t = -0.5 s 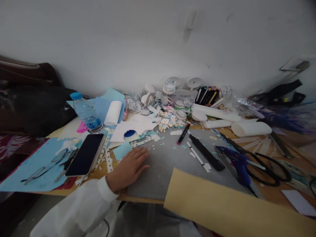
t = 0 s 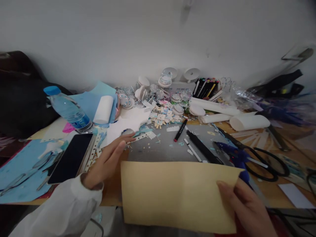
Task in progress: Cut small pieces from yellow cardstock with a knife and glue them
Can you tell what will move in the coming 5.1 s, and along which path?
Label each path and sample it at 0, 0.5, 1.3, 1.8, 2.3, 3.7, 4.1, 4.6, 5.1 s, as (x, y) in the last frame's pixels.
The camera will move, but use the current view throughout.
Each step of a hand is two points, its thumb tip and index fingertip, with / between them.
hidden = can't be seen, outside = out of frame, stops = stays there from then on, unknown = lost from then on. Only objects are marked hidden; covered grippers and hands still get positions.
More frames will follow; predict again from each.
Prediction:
yellow cardstock sheet: (179, 196) (165, 197) hidden hidden (178, 208) (128, 197) (130, 195) (129, 187) (129, 179)
black utility knife: (203, 148) (203, 148) (203, 148) (203, 148) (203, 148) (207, 146) (202, 150) (210, 189) (187, 179)
small light blue paper square: (118, 157) (124, 160) (122, 164) (124, 161) (125, 151) (124, 143) stops
left hand: (126, 144)/(136, 139) (124, 148)/(125, 138) (121, 163)/(124, 152) (126, 157)/(132, 152) (127, 141)/(124, 144) (159, 173)/(165, 168) (166, 189)/(168, 173) (166, 181)/(168, 169) (165, 175)/(167, 162)
right hand: (220, 184)/(214, 180) (200, 178)/(193, 173) unknown

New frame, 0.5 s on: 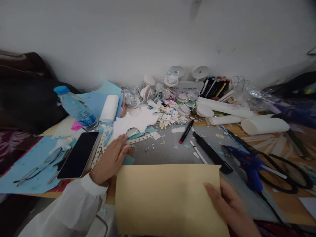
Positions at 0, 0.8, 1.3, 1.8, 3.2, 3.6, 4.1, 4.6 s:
yellow cardstock sheet: (169, 199) hidden hidden (182, 212) (132, 197) (133, 195) (133, 187) (132, 179)
black utility knife: (212, 153) (212, 153) (212, 153) (212, 153) (215, 149) (210, 154) (217, 196) (192, 184)
small light blue paper square: (128, 159) (126, 163) (128, 160) (129, 150) (129, 142) stops
left hand: (128, 148)/(130, 137) (125, 162)/(129, 151) (130, 156)/(136, 152) (131, 141)/(129, 143) (163, 174)/(169, 170) (169, 191)/(172, 175) (170, 184)/(172, 171) (169, 177)/(171, 163)

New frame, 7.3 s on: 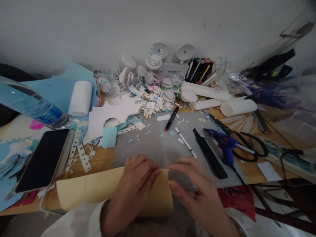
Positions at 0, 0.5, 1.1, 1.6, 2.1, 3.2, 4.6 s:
yellow cardstock sheet: (116, 192) (118, 198) (110, 202) (109, 190) (174, 162) (113, 171) (134, 165)
left hand: (158, 169)/(158, 175) (159, 185)/(162, 193) (136, 165)/(142, 168) (139, 157)/(143, 167) (85, 164)/(81, 157) (57, 174)/(56, 165) (72, 171)/(75, 160)
right hand: (173, 180)/(170, 171) (168, 183)/(176, 192) (203, 110)/(198, 98) (158, 174)/(157, 170) (211, 163)/(208, 160) (219, 168)/(216, 161) unknown

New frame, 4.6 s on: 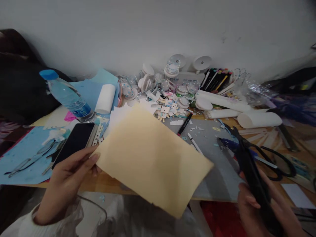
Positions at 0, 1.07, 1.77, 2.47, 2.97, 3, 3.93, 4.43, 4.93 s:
yellow cardstock sheet: (152, 158) hidden (171, 170) stops
black utility knife: hidden (202, 154) (163, 178) (158, 186) (179, 187) (179, 188) (179, 193) (189, 185) (211, 173)

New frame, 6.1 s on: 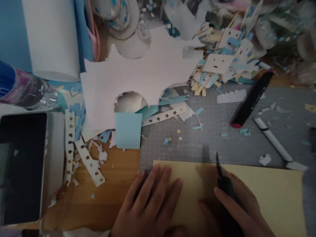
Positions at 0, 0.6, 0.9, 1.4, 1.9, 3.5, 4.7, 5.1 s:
black utility knife: (227, 194) (228, 193) (229, 193) (229, 194) (230, 194) hidden (196, 209) (196, 208)
left hand: (185, 225)/(179, 182) (181, 224)/(181, 181) (189, 225)/(181, 181) (190, 225)/(182, 182) (191, 227)/(183, 183) (188, 222)/(183, 183) (185, 219)/(179, 185) (183, 215)/(180, 182)
right hand: (216, 205)/(213, 191) (212, 200)/(218, 185) (216, 201)/(208, 188) stops

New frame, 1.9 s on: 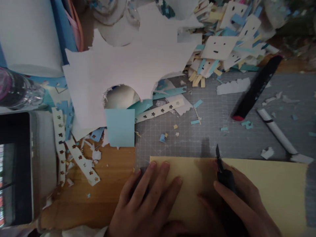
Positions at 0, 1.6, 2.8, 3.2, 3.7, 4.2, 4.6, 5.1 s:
black utility knife: (228, 190) hidden (192, 207) (193, 206) (191, 206) (192, 206) (191, 206) (188, 207)
left hand: (188, 223)/(180, 180) (185, 217)/(180, 179) (182, 216)/(176, 181) (179, 212)/(177, 179) (171, 206)/(173, 175) stops

